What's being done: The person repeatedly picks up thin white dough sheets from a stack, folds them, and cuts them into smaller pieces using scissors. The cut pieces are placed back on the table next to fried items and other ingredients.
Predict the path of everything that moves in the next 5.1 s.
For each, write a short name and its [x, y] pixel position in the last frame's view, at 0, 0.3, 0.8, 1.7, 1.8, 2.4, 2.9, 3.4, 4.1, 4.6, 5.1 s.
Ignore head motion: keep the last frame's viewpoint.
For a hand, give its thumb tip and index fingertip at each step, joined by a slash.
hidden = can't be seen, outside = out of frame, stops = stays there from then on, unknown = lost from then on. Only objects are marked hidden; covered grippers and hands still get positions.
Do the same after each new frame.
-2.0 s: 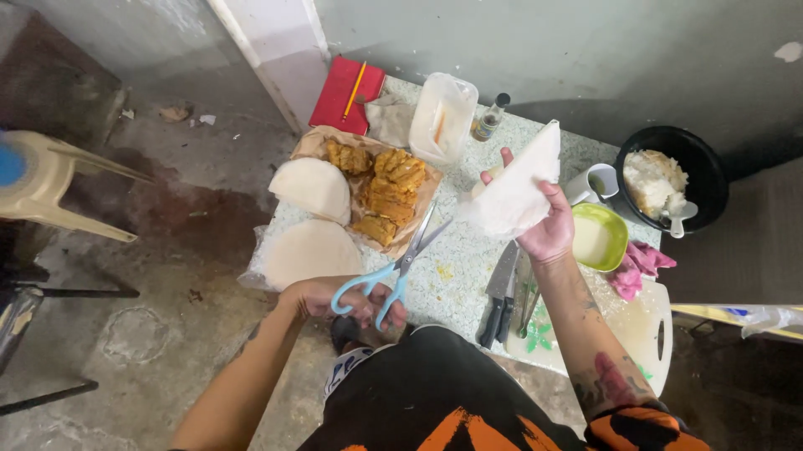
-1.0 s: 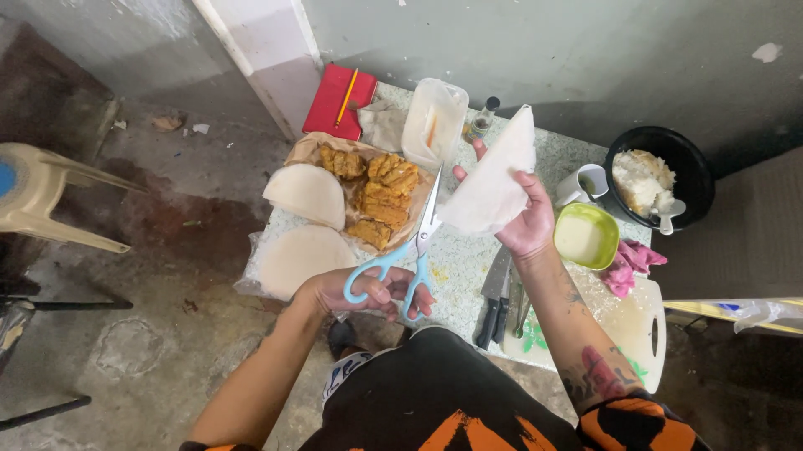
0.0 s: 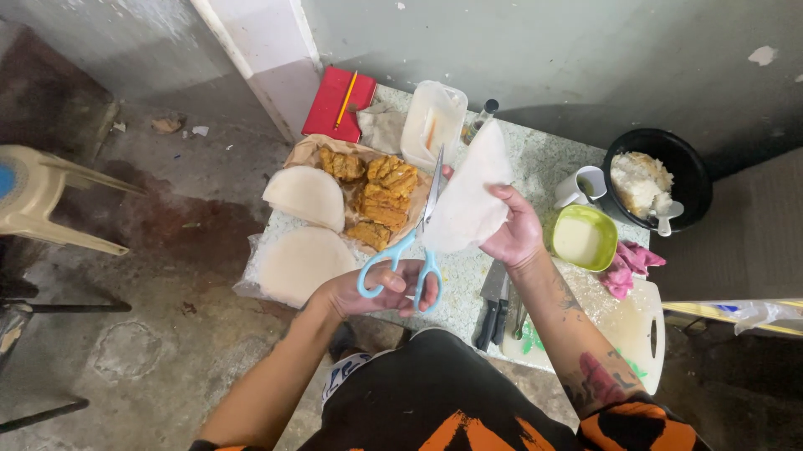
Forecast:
blue-handled scissors: [422, 229] [423, 232] [434, 216] [437, 209] [435, 212] [417, 195] [402, 267] [407, 261] [392, 268] stops
thin white dough sheet: [470, 194] [469, 197] [466, 197] [466, 206] [468, 202] [463, 219] [493, 221] [489, 220] [350, 244] [291, 242] [304, 205]
left hand: [401, 288]/[427, 293] [420, 287]/[418, 298] [413, 278]/[437, 285] [412, 266]/[441, 282] [410, 266]/[439, 282] [417, 246]/[413, 260] [384, 289]/[380, 286] [385, 285]/[385, 273] [333, 230]/[344, 214] [278, 236]/[278, 229] [282, 200]/[278, 187]
right hand: [498, 188]/[457, 164] [495, 192]/[452, 166] [480, 202]/[445, 191] [482, 207]/[446, 193] [486, 207]/[456, 198] [483, 214]/[461, 211] [515, 214]/[486, 200] [510, 214]/[476, 201] [360, 234]/[357, 239] [305, 240]/[308, 245] [326, 214]/[331, 208]

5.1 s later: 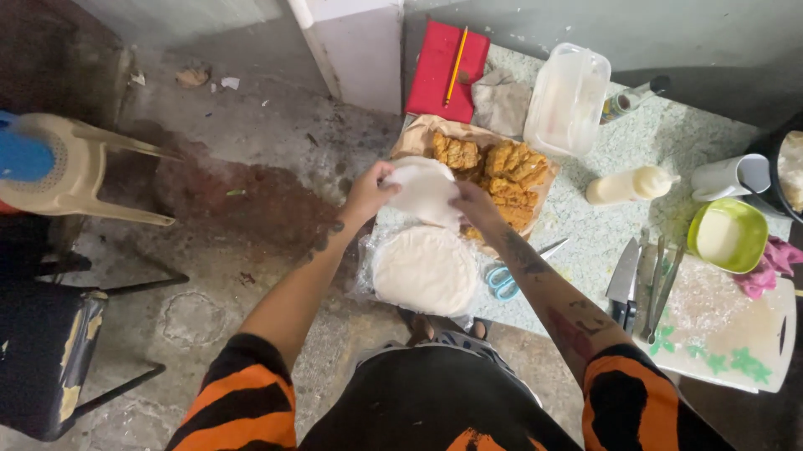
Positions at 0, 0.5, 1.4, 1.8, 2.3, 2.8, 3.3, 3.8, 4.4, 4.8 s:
thin white dough sheet: [424, 271] [422, 265] [424, 264] [424, 259] [489, 239] [602, 235] [659, 233] [659, 232] [667, 232] [658, 235]
left hand: [400, 187]/[393, 172] [398, 234]/[401, 224] [408, 246]/[406, 241] [418, 241]/[427, 230] [450, 232]/[453, 210] [561, 198]/[570, 193] [599, 194]/[598, 191] [593, 215]/[607, 196] [612, 219]/[595, 207] [613, 210]/[595, 183]
right hand: [450, 202]/[448, 192] [440, 241]/[437, 226] [441, 254]/[439, 228] [450, 257]/[460, 254] [538, 219]/[517, 207] [666, 207]/[613, 203] [730, 204]/[662, 203] [696, 219]/[641, 220] [716, 218]/[656, 215] [715, 215]/[651, 209]

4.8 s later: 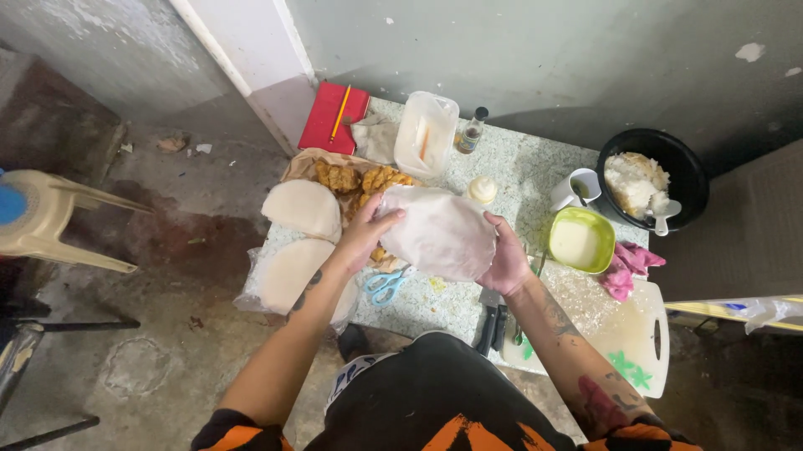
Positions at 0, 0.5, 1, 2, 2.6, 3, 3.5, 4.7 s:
thin white dough sheet: [438, 233] [436, 232] [448, 212] [457, 227] [463, 220] [464, 219] [467, 224] [496, 195]
left hand: [402, 213]/[401, 196] [400, 208]/[402, 193] [464, 241]/[473, 217] [424, 260]/[424, 243] [432, 251]/[422, 245] [418, 239]/[409, 248] [398, 241]/[393, 247] [376, 318]/[412, 326]
right hand: [486, 215]/[450, 216] [501, 204]/[443, 211] [494, 216]/[439, 215] [482, 213]/[449, 193] [492, 207]/[463, 185] [498, 204]/[466, 178] [492, 220]/[457, 194] [525, 194]/[496, 160]

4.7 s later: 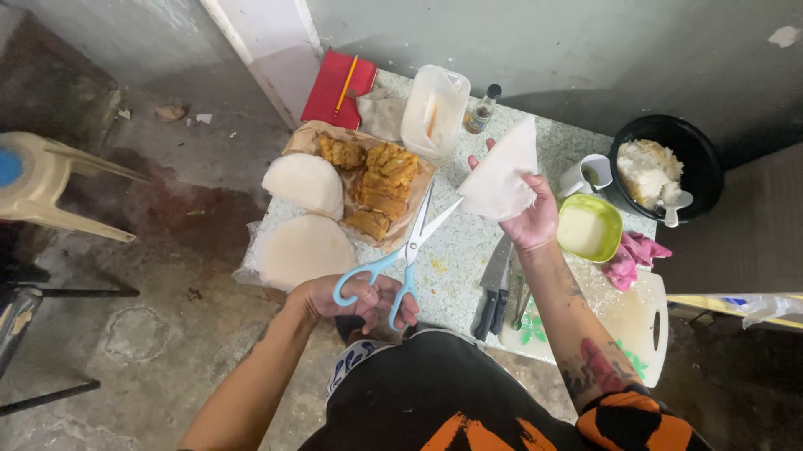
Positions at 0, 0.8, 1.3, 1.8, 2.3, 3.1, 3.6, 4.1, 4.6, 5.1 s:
blue-handled scissors: [412, 248] [422, 232] [417, 232] [416, 228] [416, 221] [411, 204] [404, 238] [410, 249] [400, 260] [400, 260]
thin white dough sheet: [502, 177] [477, 184] [468, 190] [463, 189] [457, 195] [448, 207] [478, 213] [474, 212] [417, 239] [322, 229]
left hand: [375, 300]/[411, 309] [392, 289]/[423, 297] [387, 289]/[415, 298] [405, 288]/[407, 298] [392, 287]/[431, 288] [401, 262]/[421, 270] [396, 265]/[388, 268] [393, 273]/[389, 263] [380, 189]/[389, 187] [310, 217]/[304, 211]
right hand: [533, 176]/[504, 140] [508, 182]/[473, 144] [499, 188]/[457, 156] [493, 191]/[449, 164] [482, 203]/[441, 181] [470, 221]/[439, 210] [506, 209]/[466, 186] [496, 213]/[464, 198] [429, 223]/[415, 225] [320, 219]/[314, 220]

